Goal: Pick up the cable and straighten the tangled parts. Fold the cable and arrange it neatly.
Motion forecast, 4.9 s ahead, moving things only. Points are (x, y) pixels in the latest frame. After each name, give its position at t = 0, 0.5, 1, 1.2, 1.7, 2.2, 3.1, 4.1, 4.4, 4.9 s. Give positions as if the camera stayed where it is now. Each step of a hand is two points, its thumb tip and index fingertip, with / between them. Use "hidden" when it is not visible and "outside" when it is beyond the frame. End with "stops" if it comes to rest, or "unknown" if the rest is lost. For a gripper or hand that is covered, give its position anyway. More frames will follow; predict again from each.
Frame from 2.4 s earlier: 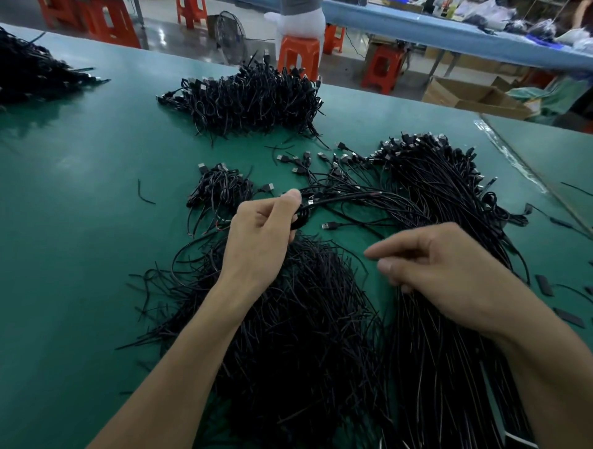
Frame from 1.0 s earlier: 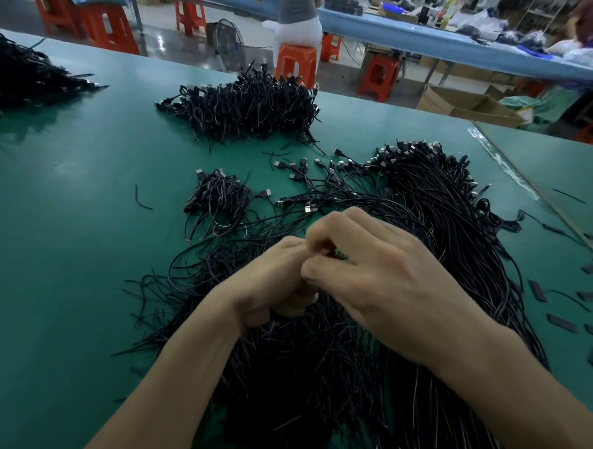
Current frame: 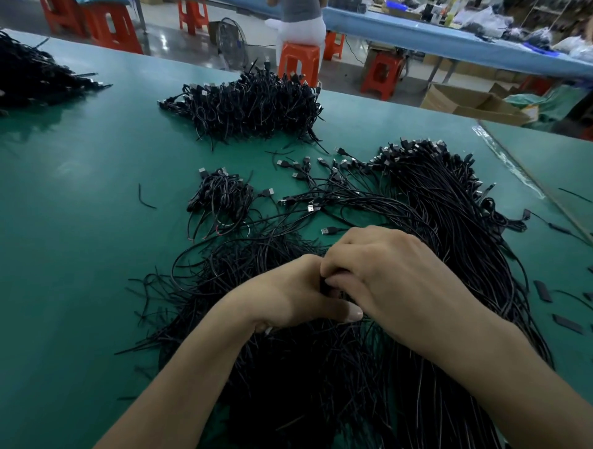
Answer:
black USB cable: (329, 289) (320, 277) (339, 228) (341, 223) (347, 235) (359, 241) (346, 228) (343, 221) (333, 246) (345, 242)
left hand: (361, 309)/(344, 309) (340, 269)/(341, 275) (347, 243)/(347, 234) (347, 237)/(340, 216) (338, 222)/(353, 195) (336, 246)/(372, 251) (375, 231)/(380, 226) (313, 197)/(362, 238) (348, 225)/(349, 247) (348, 262)/(355, 257)
right hand: (322, 270)/(316, 274) (351, 262)/(341, 257) (354, 232)/(359, 232) (348, 228)/(367, 230) (349, 235)/(378, 240) (368, 219)/(405, 221) (354, 235)/(394, 241) (352, 229)/(383, 248) (342, 246)/(364, 256) (340, 264)/(371, 251)

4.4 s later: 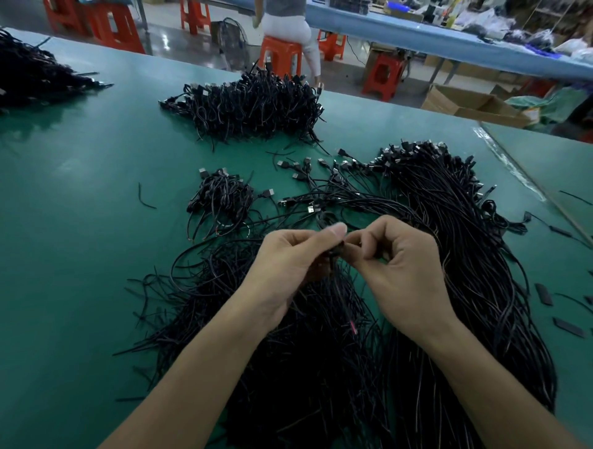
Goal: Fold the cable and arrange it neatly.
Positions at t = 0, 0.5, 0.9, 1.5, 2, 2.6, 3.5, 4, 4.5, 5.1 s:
black USB cable: (334, 248) (346, 244) (257, 191) (232, 184) hidden hidden hidden hidden hidden hidden
black USB cable: hidden hidden hidden hidden (345, 249) (350, 241) (345, 206) (301, 273) (312, 257) (290, 254)
left hand: (348, 227)/(349, 249) (348, 264)/(355, 259) (265, 203)/(256, 195) (260, 211)/(234, 192) (293, 220)/(297, 212) (328, 237)/(329, 198) (320, 204)/(315, 243) (301, 187)/(334, 212) (322, 214)/(339, 242) (303, 193)/(348, 214)
right hand: (342, 248)/(365, 258) (340, 266)/(372, 253) (364, 255)/(363, 249) (379, 259)/(378, 254) (359, 261)/(361, 268) (341, 227)/(345, 244) (369, 209)/(358, 234) (332, 240)/(325, 260) (317, 252)/(317, 272) (313, 244)/(316, 281)

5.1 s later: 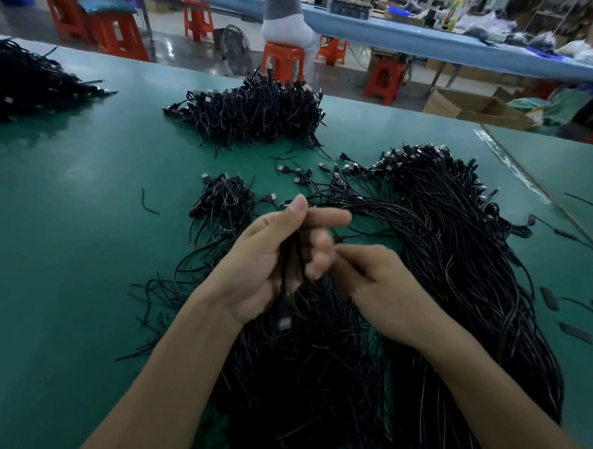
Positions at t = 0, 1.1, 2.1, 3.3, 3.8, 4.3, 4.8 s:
black USB cable: (292, 259) (299, 241) (320, 280) (291, 229) (291, 228) (313, 250) (338, 261)
black twist tie: hidden hidden hidden hidden (326, 287) (340, 237) (346, 223)
left hand: (305, 199)/(350, 219) (292, 190)/(332, 192) (338, 234)/(307, 281) (285, 194)/(266, 248) (281, 190)/(276, 246) (320, 218)/(313, 260) (337, 226)/(349, 231)
right hand: (316, 249)/(318, 286) (316, 265)/(310, 287) (335, 262)/(345, 261) (310, 312)/(328, 294) (322, 287)/(328, 296) (353, 237)/(357, 234) (348, 227)/(333, 226)

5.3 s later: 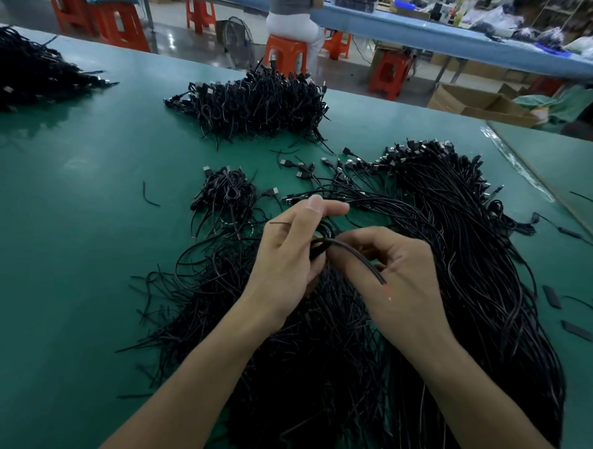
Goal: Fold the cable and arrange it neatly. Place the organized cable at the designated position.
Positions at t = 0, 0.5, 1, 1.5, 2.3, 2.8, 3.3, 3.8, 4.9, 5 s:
black USB cable: (321, 243) (318, 243) (322, 280) (332, 291) (326, 295) (345, 250) (335, 234) (346, 244) (368, 249) (369, 236)
black twist tie: (310, 228) (314, 233) (319, 248) (324, 263) (341, 249) (352, 240) (342, 234) (355, 241) hidden hidden
left hand: (312, 196)/(349, 209) (304, 199)/(323, 260) (340, 233)/(325, 276) (371, 336)/(351, 311) (353, 305)/(345, 299) (352, 250)/(363, 248) (335, 227)/(332, 205) (328, 213)/(354, 207) (372, 248)/(379, 252) (382, 268)/(378, 255)
right hand: (328, 249)/(327, 246) (330, 255)/(327, 258) (332, 268)/(325, 266) (330, 274)/(327, 275) (340, 283)/(340, 277) (357, 238)/(369, 236) (346, 239)/(377, 238) (349, 249)/(386, 246) (362, 237)/(402, 247) (372, 226)/(413, 240)

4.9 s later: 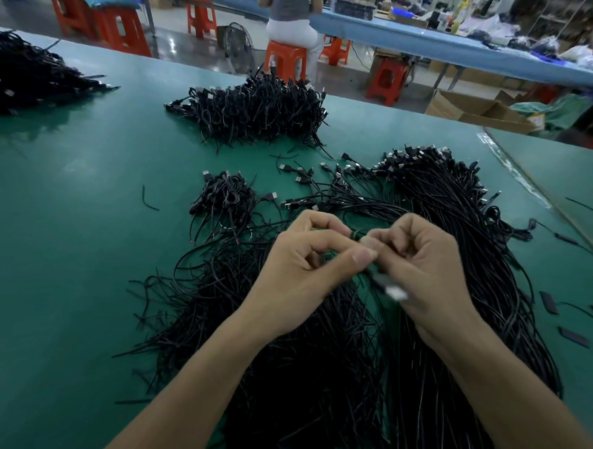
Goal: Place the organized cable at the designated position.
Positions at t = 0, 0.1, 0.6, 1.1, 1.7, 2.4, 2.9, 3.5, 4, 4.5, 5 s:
black USB cable: (366, 255) (367, 243) (334, 245) (349, 231) (242, 185) (232, 191) hidden hidden hidden hidden hidden
black USB cable: hidden hidden hidden hidden hidden (368, 242) (346, 220) (344, 239) (309, 269) (342, 280) (314, 265)
left hand: (370, 254)/(377, 258) (380, 274)/(376, 261) (324, 221)/(342, 241) (352, 263)/(351, 213) (253, 195)/(242, 175) (300, 218)/(306, 196) (294, 174)/(307, 190) (337, 229)/(314, 259) (308, 189)/(349, 215) (358, 240)/(375, 291) (330, 206)/(378, 228)
right hand: (360, 243)/(399, 253) (371, 232)/(411, 246) (346, 248)/(389, 262) (348, 254)/(390, 267) (364, 266)/(363, 234) (381, 248)/(364, 252) (407, 219)/(432, 256) (349, 242)/(342, 247) (323, 261)/(322, 291) (345, 264)/(365, 263) (349, 240)/(340, 281)

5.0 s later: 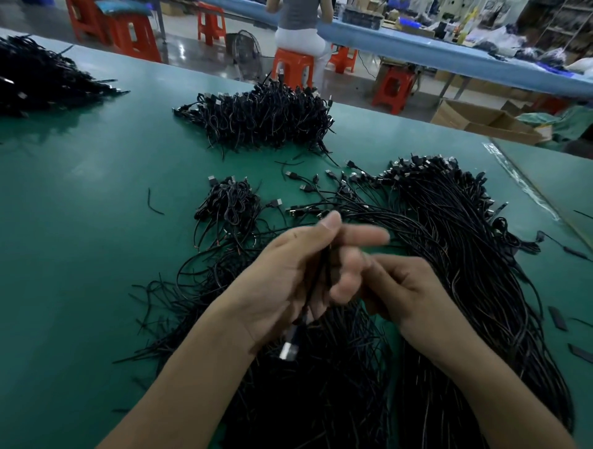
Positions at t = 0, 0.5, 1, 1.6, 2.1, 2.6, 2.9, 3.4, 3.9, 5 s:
black USB cable: (320, 276) (336, 302) (307, 257) (342, 294) (360, 322) (341, 303) (345, 277) (312, 252) (308, 249) (341, 262)
black twist tie: hidden hidden hidden hidden hidden hidden hidden hidden (345, 321) (326, 250)
left hand: (337, 216)/(386, 241) (359, 253)/(360, 300) (309, 194)/(353, 215) (362, 249)/(369, 313) (376, 264)/(353, 322) (353, 235)/(387, 303) (349, 230)/(349, 297) (312, 217)/(305, 272) (305, 208)/(292, 266) (326, 221)/(369, 219)
right hand: (356, 251)/(345, 292) (348, 287)/(356, 294) (339, 269)/(329, 290) (366, 273)/(372, 266) (360, 290)/(369, 288) (341, 273)/(354, 276) (348, 275)/(360, 260) (332, 323)/(344, 331) (343, 307)/(348, 320) (355, 254)/(349, 249)

